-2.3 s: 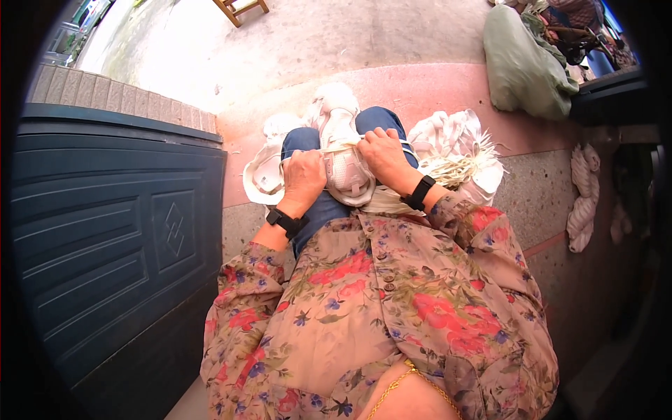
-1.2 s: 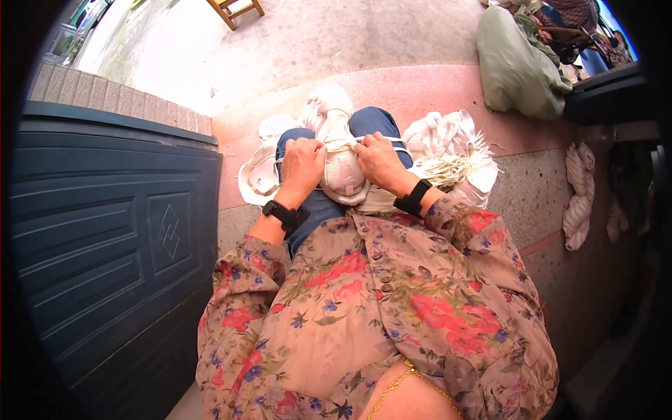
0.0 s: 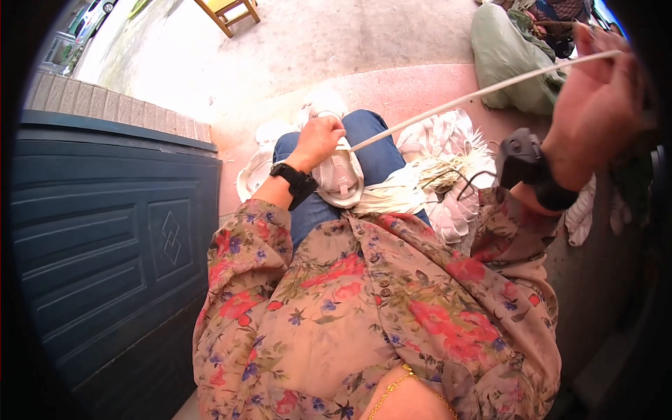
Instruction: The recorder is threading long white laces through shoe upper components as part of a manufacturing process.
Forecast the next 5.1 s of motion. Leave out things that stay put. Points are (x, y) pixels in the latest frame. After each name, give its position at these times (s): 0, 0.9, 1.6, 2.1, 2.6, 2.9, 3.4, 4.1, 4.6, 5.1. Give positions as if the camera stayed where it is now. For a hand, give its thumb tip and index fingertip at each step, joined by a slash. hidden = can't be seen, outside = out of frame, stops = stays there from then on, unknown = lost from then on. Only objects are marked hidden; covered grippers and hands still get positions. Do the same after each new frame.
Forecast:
white and pink shoe upper: (338, 168) (335, 154) (338, 165) (336, 165) (334, 166) (336, 164) (338, 164) (340, 162) (340, 167) (335, 164)
long white shoelace: (420, 118) (335, 145) (408, 144) (405, 146) (269, 162) (323, 155) (343, 158) (340, 153) (335, 153) (330, 146)
left hand: (341, 132)/(338, 130) (318, 141)/(312, 130) (319, 151)/(320, 148) (330, 161)/(328, 164) (112, 144)/(120, 149) (277, 156)/(281, 157) (330, 166)/(324, 169) (334, 163)/(335, 157) (338, 162)/(335, 155) (289, 74)/(297, 76)

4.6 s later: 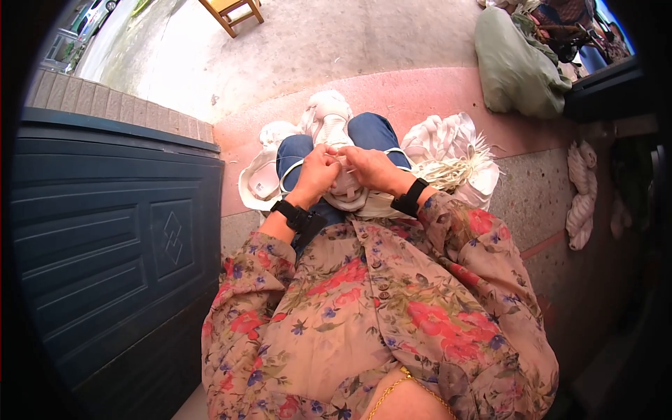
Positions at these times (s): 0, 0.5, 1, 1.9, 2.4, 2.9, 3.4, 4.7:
long white shoelace: (338, 155) (333, 150) (292, 135) (339, 158) (336, 159) (339, 154) (336, 155) (349, 157)
left hand: (341, 165)/(338, 157) (292, 76)/(300, 78) (188, 89)/(195, 85) (323, 170)/(326, 148) (335, 176)/(340, 149) (329, 166)/(325, 137) (320, 164)/(302, 147) (333, 166)/(346, 142)
right hand: (353, 168)/(342, 151) (371, 129)/(374, 140) (358, 160)/(361, 162) (352, 167)/(351, 159) (343, 167)/(346, 165) (344, 160)/(344, 158) (349, 154)/(349, 157) (359, 163)/(355, 159)

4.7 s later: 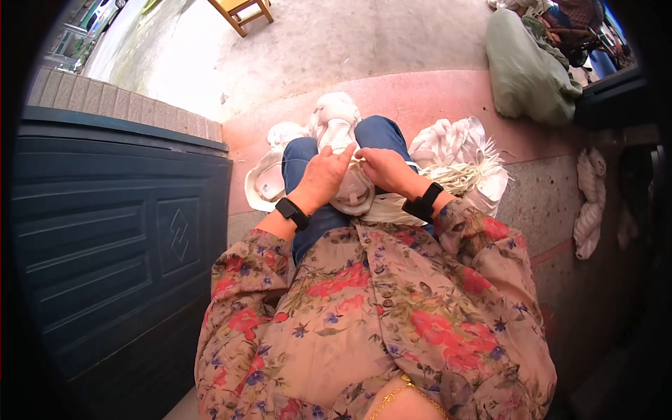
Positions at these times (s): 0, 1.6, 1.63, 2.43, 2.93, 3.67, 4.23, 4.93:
long white shoelace: (355, 160) (353, 162) (354, 161) (351, 163) (353, 133) (350, 155) (354, 154) (350, 149)
left hand: (338, 169)/(351, 145) (338, 169)/(349, 149) (339, 169)/(350, 148) (327, 168)/(327, 164) (349, 173)/(348, 168) (342, 167)/(341, 167) (349, 174)/(351, 168) (351, 162)/(346, 163)
right hand: (364, 166)/(361, 162) (360, 165)/(365, 163) (360, 164)/(365, 163) (370, 135)/(385, 146) (371, 110)/(359, 99) (359, 167)/(352, 157) (362, 160)/(354, 146) (352, 156)/(346, 150)

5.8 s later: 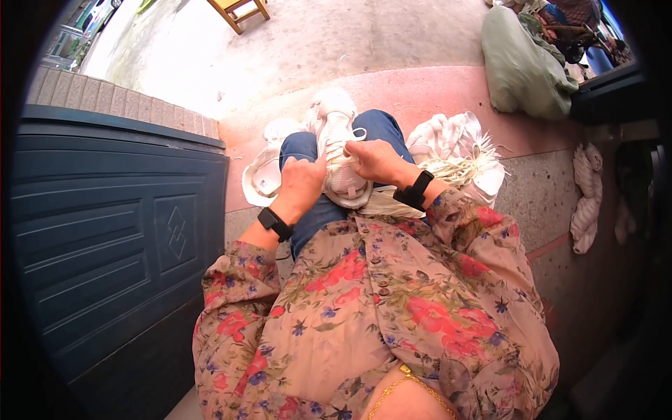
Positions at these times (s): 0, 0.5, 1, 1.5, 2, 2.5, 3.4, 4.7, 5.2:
long white shoelace: (341, 153) (356, 141) (335, 167) (337, 162) (364, 151) (347, 162) (342, 156) (341, 164) (355, 156)
left hand: (322, 177)/(319, 174) (316, 175)/(313, 165) (287, 185)/(286, 189) (259, 146)/(267, 145) (329, 185)/(332, 176) (326, 176)/(324, 177) (325, 169)/(323, 168) (322, 171)/(324, 163) (312, 158)/(317, 151)
right hand: (357, 163)/(351, 153) (411, 111)/(416, 108) (368, 149)/(359, 141) (407, 104)/(397, 96) (524, 106)/(521, 90) (390, 165)/(384, 165) (364, 164)/(366, 166) (368, 168)/(364, 164) (406, 75)/(397, 78)

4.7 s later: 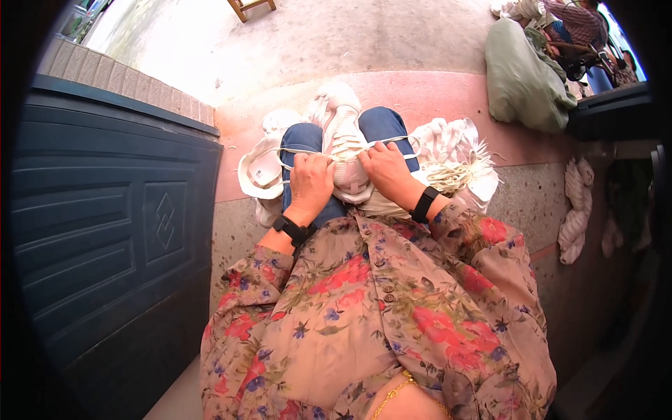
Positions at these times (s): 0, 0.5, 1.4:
long white shoelace: (345, 159) (366, 151) (325, 156)
left hand: (326, 164)/(327, 157) (315, 151)/(321, 144) (313, 164)/(315, 161)
right hand: (372, 165)/(368, 160) (437, 75)/(427, 77) (336, 165)/(336, 170)

